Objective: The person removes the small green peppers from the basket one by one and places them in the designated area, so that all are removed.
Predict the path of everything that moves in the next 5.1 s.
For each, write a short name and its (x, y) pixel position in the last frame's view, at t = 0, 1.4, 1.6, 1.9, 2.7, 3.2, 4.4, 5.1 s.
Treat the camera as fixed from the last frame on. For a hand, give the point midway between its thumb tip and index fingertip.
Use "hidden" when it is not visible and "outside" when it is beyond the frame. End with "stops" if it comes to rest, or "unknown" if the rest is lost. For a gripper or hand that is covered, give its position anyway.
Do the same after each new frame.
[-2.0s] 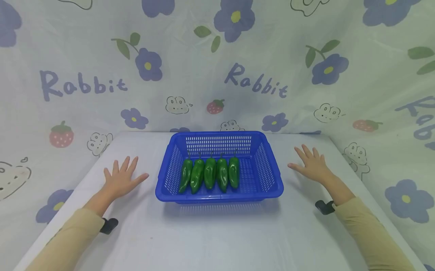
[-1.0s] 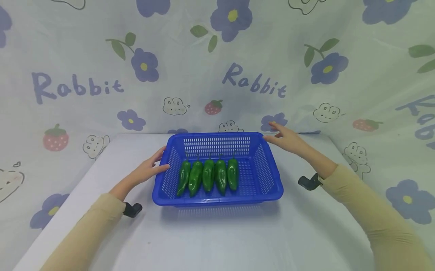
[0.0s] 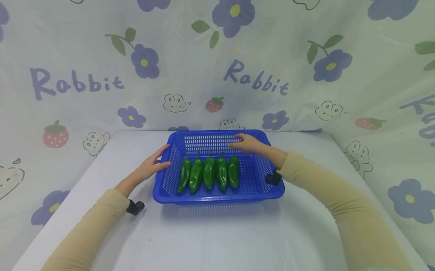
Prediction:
small green pepper: (233, 172) (235, 173) (235, 173) (235, 174) (235, 169) (235, 162) (269, 137) (282, 149)
right hand: (225, 141) (224, 162) (223, 164) (222, 166) (221, 161) (222, 152) (259, 125) (274, 137)

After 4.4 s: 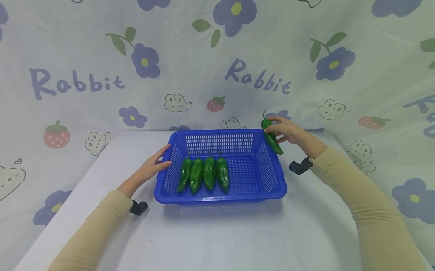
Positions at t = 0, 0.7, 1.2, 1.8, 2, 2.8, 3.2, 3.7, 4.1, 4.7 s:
small green pepper: (271, 137) (284, 148) (287, 153) (288, 159) stops
right hand: (261, 125) (276, 136) (278, 143) (280, 150) (280, 150) (282, 145) (283, 135) (270, 125) (259, 121) (240, 131)

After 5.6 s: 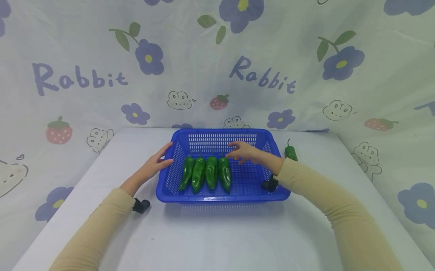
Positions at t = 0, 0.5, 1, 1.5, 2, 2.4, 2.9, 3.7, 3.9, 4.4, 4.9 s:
small green pepper: (225, 174) (225, 174) (225, 174) (225, 174) (225, 174) (226, 169) (225, 163) (244, 146) (252, 144) (270, 140) (288, 139)
right hand: (220, 152) (217, 155) (216, 163) (215, 165) (216, 165) (216, 159) (217, 152) (237, 134) (247, 132) (266, 128) (284, 127)

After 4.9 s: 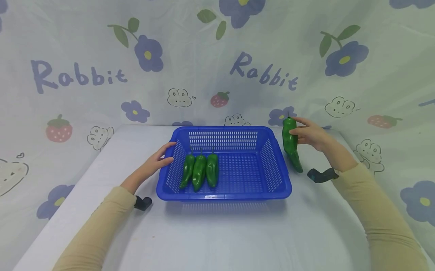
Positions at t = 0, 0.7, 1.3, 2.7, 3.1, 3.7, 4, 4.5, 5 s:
small green pepper: (290, 136) (303, 144) (308, 152) (304, 160) stops
right hand: (285, 124) (301, 132) (305, 141) (301, 150) unknown

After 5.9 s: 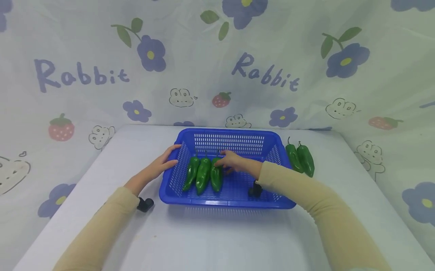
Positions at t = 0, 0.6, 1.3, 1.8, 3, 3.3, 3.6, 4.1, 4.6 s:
small green pepper: (217, 175) (215, 179) (218, 175) (225, 169) (253, 154) (263, 150) (277, 144) (292, 137) (307, 135)
right hand: (210, 160) (206, 169) (209, 165) (216, 158) (244, 140) (255, 135) (269, 127) (288, 121) (304, 120)

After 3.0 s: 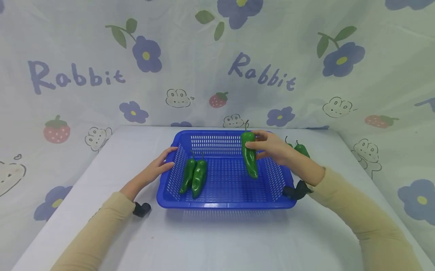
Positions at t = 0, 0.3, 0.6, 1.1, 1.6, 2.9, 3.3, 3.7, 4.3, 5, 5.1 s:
small green pepper: (249, 154) (260, 150) (274, 144) (288, 137) (304, 134) (317, 153) stops
right hand: (241, 140) (251, 135) (265, 127) (285, 121) (301, 119) (313, 141) (312, 147) (311, 148) (313, 145) (298, 126) (294, 124)

